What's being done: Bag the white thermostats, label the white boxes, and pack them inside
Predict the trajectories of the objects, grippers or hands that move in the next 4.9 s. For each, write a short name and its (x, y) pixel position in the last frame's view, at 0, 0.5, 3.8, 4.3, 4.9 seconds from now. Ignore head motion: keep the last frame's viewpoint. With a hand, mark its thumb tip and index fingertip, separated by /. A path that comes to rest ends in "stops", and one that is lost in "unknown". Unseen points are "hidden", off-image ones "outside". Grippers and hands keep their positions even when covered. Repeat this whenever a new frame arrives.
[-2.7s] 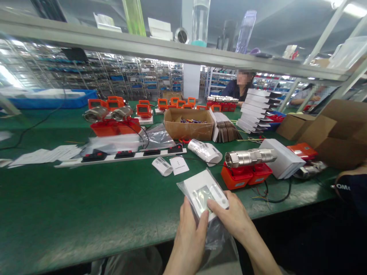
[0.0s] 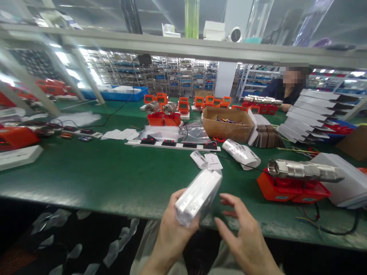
white thermostat: (202, 197) (215, 196) hidden hidden (227, 192)
clear plastic bag: (204, 199) (213, 199) hidden hidden (219, 192)
bagged white thermostat: (193, 191) (215, 183) hidden hidden (224, 179)
white cardboard box: hidden hidden (317, 90) (324, 76) (183, 119)
white cardboard box: hidden hidden (311, 100) (319, 91) (189, 134)
left hand: (198, 212)/(187, 192) (197, 207)/(203, 180) unknown
right hand: (219, 222)/(218, 196) (222, 204)/(222, 186) (336, 99)/(336, 101) (346, 92)/(345, 94) (224, 124)/(214, 125)

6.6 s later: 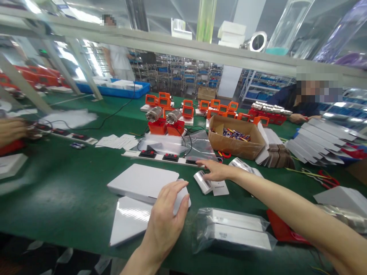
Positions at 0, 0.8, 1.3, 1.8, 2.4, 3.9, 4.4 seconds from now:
left hand: (185, 196)/(188, 183) (194, 187)/(191, 177) (190, 179)/(183, 173) (191, 180)/(186, 176) (206, 189)/(200, 174) (209, 182)/(209, 179) (202, 166)/(209, 174)
right hand: (206, 179)/(196, 166) (216, 169)/(218, 164) (214, 180)/(215, 173) (214, 183)/(213, 176) (215, 188)/(213, 177) (213, 183)/(209, 183) (226, 176)/(224, 178)

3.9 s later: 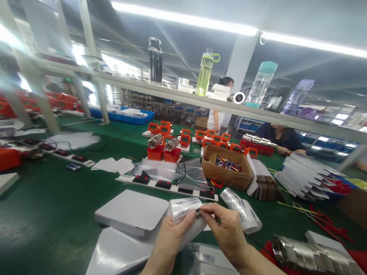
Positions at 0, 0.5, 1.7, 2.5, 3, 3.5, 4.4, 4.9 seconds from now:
white cardboard box: (132, 212) (132, 212) (137, 211) (137, 204) (148, 198) (149, 214) (145, 222) (150, 222)
curled barcode label strip: (187, 214) (193, 205) (195, 214) stops
small barcode sticker: hidden (210, 199) (202, 205) (195, 210) (190, 215) (175, 242) (169, 249) (175, 248)
left hand: (198, 210)/(199, 209) (193, 195)/(199, 204) (130, 237)/(145, 212) (124, 211)/(145, 201) (126, 209)/(142, 196) (124, 229)/(143, 215) (125, 238)/(144, 223) (126, 241)/(143, 228)
right hand: (202, 213)/(198, 213) (214, 205)/(212, 208) (206, 205)/(207, 205) (198, 209)/(200, 210) (196, 212)/(198, 214) (182, 233)/(183, 235) (177, 239)/(176, 238) (176, 235)/(181, 217)

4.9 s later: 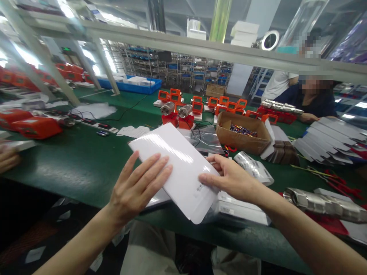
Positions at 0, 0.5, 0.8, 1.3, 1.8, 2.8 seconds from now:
bagged white thermostat: (236, 199) (236, 199) (239, 198) (236, 194) (240, 178) (254, 127)
white cardboard box: (175, 170) (173, 179) (179, 180) (176, 181) (176, 182) (173, 171)
small barcode sticker: (199, 188) (190, 190) (196, 190) (194, 191) (193, 195) hidden
left hand: (159, 181)/(171, 172) (157, 188)/(166, 175) (159, 189)/(171, 176) (157, 190)/(169, 177) (155, 191)/(168, 183) (160, 178)/(152, 155)
right hand: (199, 179)/(201, 168) (242, 194)/(237, 187) (246, 203)/(236, 193) (236, 199)/(228, 192) unknown

